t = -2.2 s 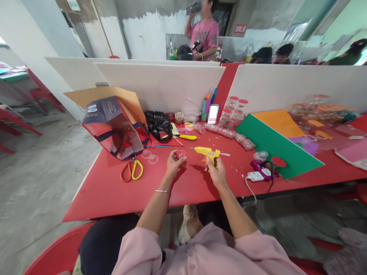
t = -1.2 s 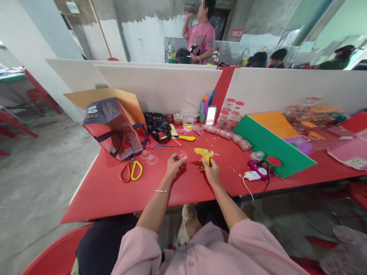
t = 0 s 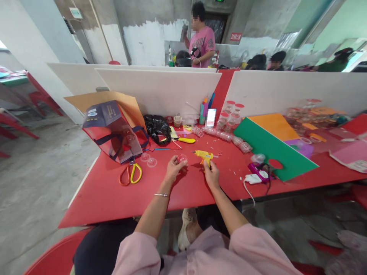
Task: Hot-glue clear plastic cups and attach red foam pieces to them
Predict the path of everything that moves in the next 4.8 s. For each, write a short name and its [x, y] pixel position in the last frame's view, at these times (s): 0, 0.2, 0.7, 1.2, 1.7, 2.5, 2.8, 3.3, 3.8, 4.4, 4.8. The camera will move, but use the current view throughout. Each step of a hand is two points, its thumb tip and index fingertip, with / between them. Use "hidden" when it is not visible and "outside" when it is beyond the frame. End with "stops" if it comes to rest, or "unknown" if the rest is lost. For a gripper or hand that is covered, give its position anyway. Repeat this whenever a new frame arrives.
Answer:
clear plastic cup with red foam disc: [182, 159] [183, 159] [181, 158] [181, 158] [179, 157] [166, 172] [184, 154] [179, 156] [180, 156] [177, 159] [180, 160]
left hand: [186, 161]/[182, 159] [186, 161]/[182, 160] [186, 162]/[182, 157] [185, 161]/[180, 155] [184, 160]/[178, 154] [158, 153]/[172, 150] [162, 151]/[172, 148] [182, 160]/[179, 151] [172, 153]/[178, 153] [177, 161]/[181, 158] [179, 163]/[183, 156]

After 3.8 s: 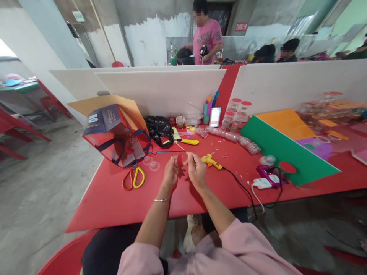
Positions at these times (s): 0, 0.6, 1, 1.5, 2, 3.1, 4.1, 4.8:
clear plastic cup with red foam disc: [182, 160] [179, 165] [181, 166] [177, 160] [177, 160] [175, 160] [187, 165] [190, 169]
left hand: [173, 157]/[180, 156] [179, 167]/[183, 163] [181, 169]/[185, 161] [178, 162]/[178, 156] [180, 162]/[178, 157] [177, 160]/[176, 157] [192, 169]/[187, 162] [193, 175]/[190, 165]
right hand: [189, 157]/[185, 152] [188, 147]/[181, 141] [199, 145]/[199, 142] [210, 154]/[207, 150] [205, 165]/[204, 164] [214, 167]/[214, 163] [209, 166]/[210, 166] [206, 167]/[210, 165]

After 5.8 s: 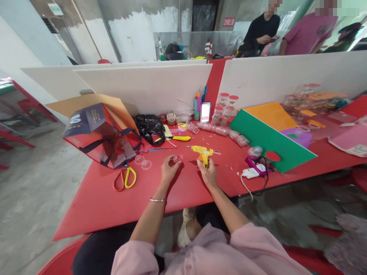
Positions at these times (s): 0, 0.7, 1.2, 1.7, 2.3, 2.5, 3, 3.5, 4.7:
yellow hot glue gun: [204, 153] [201, 156] [202, 153] [198, 149] [195, 151] [195, 151] [194, 152] [195, 151] [199, 158]
clear plastic cup with red foam disc: [177, 159] [173, 160] [173, 158] [183, 165] [183, 163] [183, 162] [181, 161] [181, 161] [175, 159]
left hand: [181, 161]/[176, 157] [180, 160]/[174, 156] [179, 159]/[174, 155] [185, 165]/[184, 159] [186, 166]/[185, 159] [185, 165]/[183, 159] [184, 164]/[183, 159] [182, 163]/[180, 157] [179, 160]/[175, 156]
right hand: [199, 161]/[202, 160] [194, 163]/[202, 161] [201, 161]/[205, 164] [190, 159]/[196, 158] [187, 159]/[191, 159] [186, 159]/[190, 157] [185, 162]/[191, 159] [188, 160]/[192, 159] [204, 162]/[204, 157]

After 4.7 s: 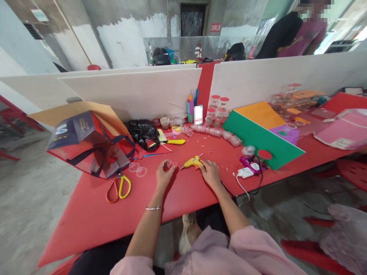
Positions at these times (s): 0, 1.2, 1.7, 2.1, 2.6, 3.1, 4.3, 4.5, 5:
right hand: [200, 165]/[200, 160] [223, 178]/[220, 177] [210, 158]/[209, 155] [199, 175]/[193, 167] [197, 175]/[192, 172] [196, 176]/[190, 173] [188, 176]/[189, 176] [188, 177]/[188, 176] [186, 181]/[188, 182]

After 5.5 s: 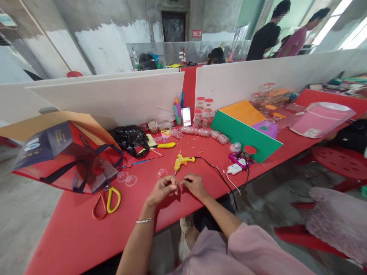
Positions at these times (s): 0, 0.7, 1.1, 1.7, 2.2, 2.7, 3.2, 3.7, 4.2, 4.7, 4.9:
left hand: [177, 186]/[173, 187] [180, 185]/[176, 185] [178, 183]/[177, 185] [178, 179]/[179, 181] [178, 178]/[180, 183] [177, 178]/[180, 181] [177, 178]/[179, 182] [178, 177]/[179, 181] [176, 181]/[179, 183] [174, 184]/[176, 187] [173, 184]/[175, 187]

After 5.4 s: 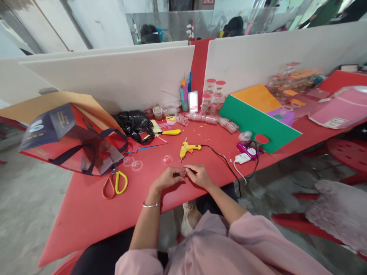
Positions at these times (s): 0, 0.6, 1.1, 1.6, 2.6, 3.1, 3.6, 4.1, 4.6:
left hand: [185, 179]/[184, 181] [184, 173]/[180, 178] [183, 174]/[182, 179] [186, 166]/[188, 164] stops
right hand: [187, 170]/[182, 168] [183, 173]/[183, 173] [182, 174]/[183, 174] [187, 166]/[187, 173] stops

